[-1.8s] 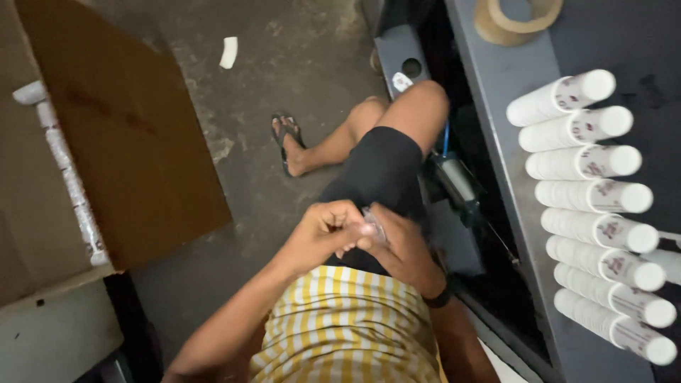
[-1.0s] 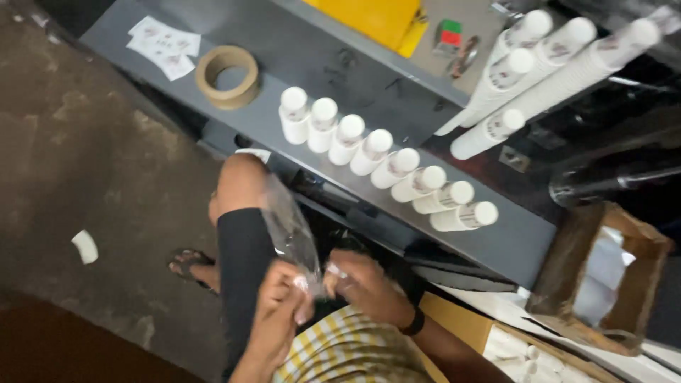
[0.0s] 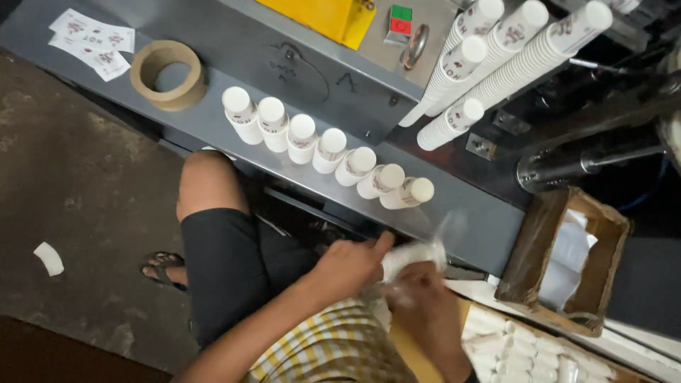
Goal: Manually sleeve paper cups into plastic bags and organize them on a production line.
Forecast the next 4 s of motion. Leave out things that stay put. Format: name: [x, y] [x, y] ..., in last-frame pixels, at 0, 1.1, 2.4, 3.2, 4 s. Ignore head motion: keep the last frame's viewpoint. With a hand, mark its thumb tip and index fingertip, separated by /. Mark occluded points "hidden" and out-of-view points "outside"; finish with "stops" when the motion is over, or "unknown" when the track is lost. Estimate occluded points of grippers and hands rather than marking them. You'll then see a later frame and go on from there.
short stack of paper cups: [413, 260] [309, 294] hidden hidden hidden
clear plastic bag: [415, 261] [311, 296] hidden hidden hidden
clear plastic bag: hidden [382, 303] [252, 313] [299, 254] [402, 197]
left hand: [386, 270]/[388, 248] [300, 283]/[302, 271] [241, 305]/[229, 312] [315, 277]/[321, 289] [376, 241]/[392, 224]
right hand: [392, 291]/[394, 279] [377, 275]/[373, 247] [276, 305]/[286, 289] [319, 295]/[317, 290] [424, 215]/[429, 196]

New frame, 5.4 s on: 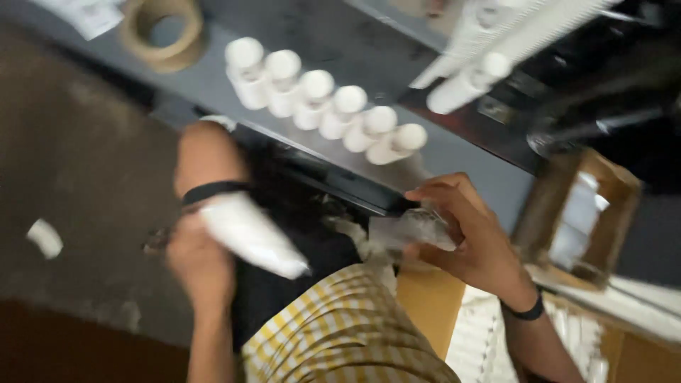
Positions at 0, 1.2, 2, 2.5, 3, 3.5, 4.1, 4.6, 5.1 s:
short stack of paper cups: [396, 144] [396, 144] [389, 181] [328, 224] [234, 224] [204, 189] hidden hidden hidden
clear plastic bag: [410, 234] [302, 221] [393, 170] [331, 208] [237, 216] [208, 193] hidden hidden hidden
clear plastic bag: hidden hidden hidden hidden hidden hidden [558, 232] [466, 241] [363, 234]
left hand: [281, 234]/[291, 227] [335, 248]/[338, 251] [372, 219]/[380, 193] [340, 231]/[332, 200] [233, 200]/[258, 172] [369, 233]/[376, 221] [446, 249]/[439, 241] [482, 236]/[486, 227] [318, 230]/[324, 233]
right hand: [408, 242]/[412, 191] [346, 253]/[350, 254] [395, 227]/[396, 220] [341, 194]/[339, 178] [262, 165]/[275, 145] [558, 190]/[554, 184] [577, 227]/[581, 223] [475, 289]/[462, 273] [400, 246]/[378, 232]

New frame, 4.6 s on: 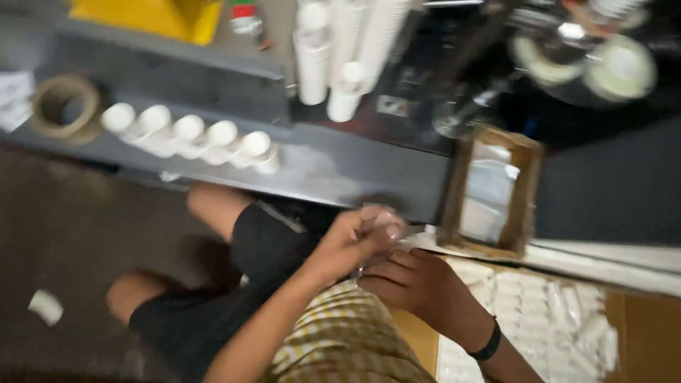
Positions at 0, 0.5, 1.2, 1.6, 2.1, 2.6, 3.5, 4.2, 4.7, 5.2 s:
short stack of paper cups: [261, 152] [261, 152] [261, 152] [261, 152] [264, 171] [301, 238] hidden hidden hidden hidden
clear plastic bag: [378, 236] [289, 249] [255, 238] [174, 97] [267, 163] [304, 238] hidden hidden hidden hidden
long stack of paper cups: hidden hidden hidden hidden hidden hidden outside [224, 190] [373, 57] [451, 19]
medium stack of paper cups: [345, 91] [345, 91] [345, 91] [345, 91] [345, 91] [345, 91] [345, 91] [345, 91] [345, 91] [345, 75]
left hand: [391, 228]/[399, 218] [246, 253]/[255, 255] [274, 262]/[275, 267] [241, 183]/[238, 168] [251, 224]/[246, 198] [259, 251]/[268, 240] [222, 245]/[212, 237] [140, 225]/[134, 168] [240, 204]/[272, 185] [304, 218]/[293, 201]
right hand: [393, 280]/[377, 267] [327, 253]/[303, 243] [272, 275]/[275, 275] [261, 136]/[254, 125] [292, 194]/[295, 187] [217, 277]/[212, 266] [647, 16]/outside [286, 199]/[280, 141] [338, 87]/[358, 62] [334, 76]/[349, 57]

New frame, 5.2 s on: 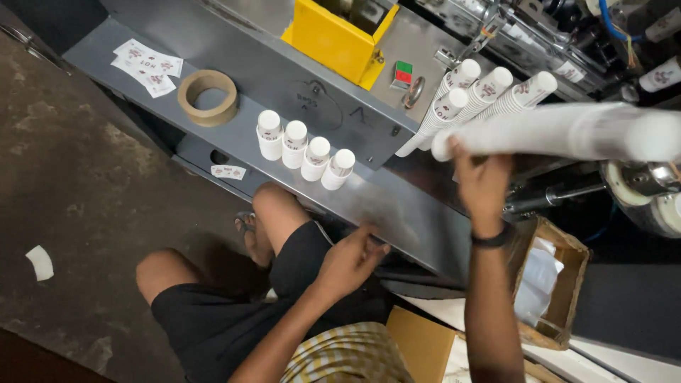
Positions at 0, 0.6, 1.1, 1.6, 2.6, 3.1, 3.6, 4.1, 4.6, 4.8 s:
long stack of paper cups: [569, 132] [478, 148] [429, 153] [444, 172] [444, 203] [441, 228] [433, 225] [434, 191] [437, 198] [437, 198]
medium stack of paper cups: [458, 144] [382, 200] [357, 180] stops
left hand: [385, 249]/[376, 232] [384, 210]/[358, 183] [372, 190]/[346, 172] [394, 206]/[361, 188] [407, 225]/[387, 205] [424, 250]/[405, 224] [418, 242]/[404, 220] [411, 247]/[396, 233] [405, 252]/[394, 236] [408, 256]/[398, 239]
right hand: [451, 142]/[466, 131] [439, 148]/[473, 108] [372, 170]/[378, 150] [402, 179]/[413, 150] [402, 217]/[412, 194] [420, 235]/[444, 206] [412, 237]/[431, 206] [436, 197]/[457, 181] [524, 292]/[528, 288] [536, 290]/[538, 287]

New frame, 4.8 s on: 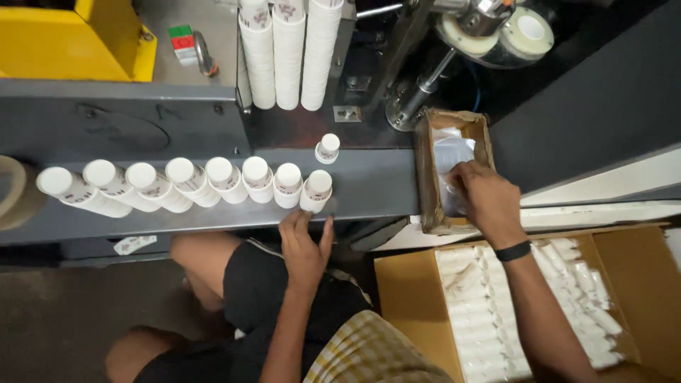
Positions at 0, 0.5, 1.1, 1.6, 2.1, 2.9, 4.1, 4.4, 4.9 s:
short stack of paper cups: [316, 190] [316, 190] [316, 190] [316, 190] [316, 190] [316, 190] [316, 190] [324, 190] [293, 183]
clear plastic bag: hidden [455, 189] [470, 186] [513, 185] [444, 181] [365, 245] [308, 237] [312, 185] [308, 345]
bunch of clear plastic bags: hidden hidden hidden hidden hidden [425, 203] [356, 253] [399, 177] [377, 270]
left hand: [331, 220]/[309, 211] [375, 230]/[365, 226] [407, 211]/[399, 207] [467, 186]/[466, 179] [400, 183]/[401, 178] [355, 248]/[352, 250] [312, 258]/[308, 252] [325, 232]/[330, 214] [321, 288]/[315, 274]
right hand: [458, 180]/[459, 176] [453, 192]/[455, 179] [484, 169]/[481, 160] [559, 146]/[553, 138] [421, 184]/[425, 144] [366, 269]/[354, 220] [355, 246]/[337, 238] [350, 195]/[337, 177] [313, 324]/[306, 315]

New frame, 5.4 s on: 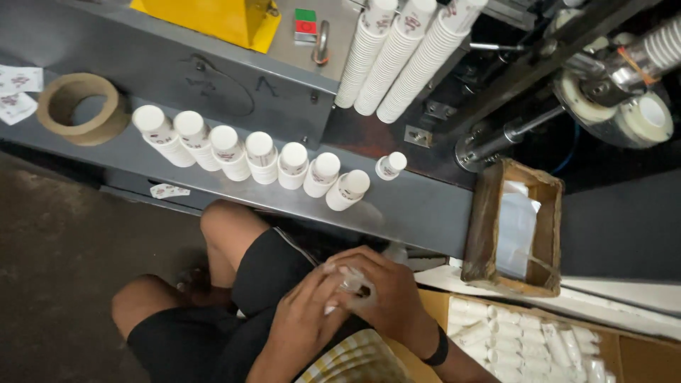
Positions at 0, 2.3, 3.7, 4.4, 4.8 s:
short stack of paper cups: [321, 174] [321, 174] [310, 297] hidden hidden
clear plastic bag: hidden [293, 252] [307, 294] hidden hidden
bunch of clear plastic bags: hidden [360, 271] [359, 281] [366, 312] [346, 306]
left hand: [351, 305]/[338, 272] [290, 288]/[293, 293] [308, 317]/[317, 282] [348, 318]/[355, 310] [333, 324]/[309, 339]
right hand: [336, 291]/[338, 266] [339, 326]/[329, 316] [304, 306]/[295, 298] [372, 335]/[343, 256] [343, 339]/[325, 297]

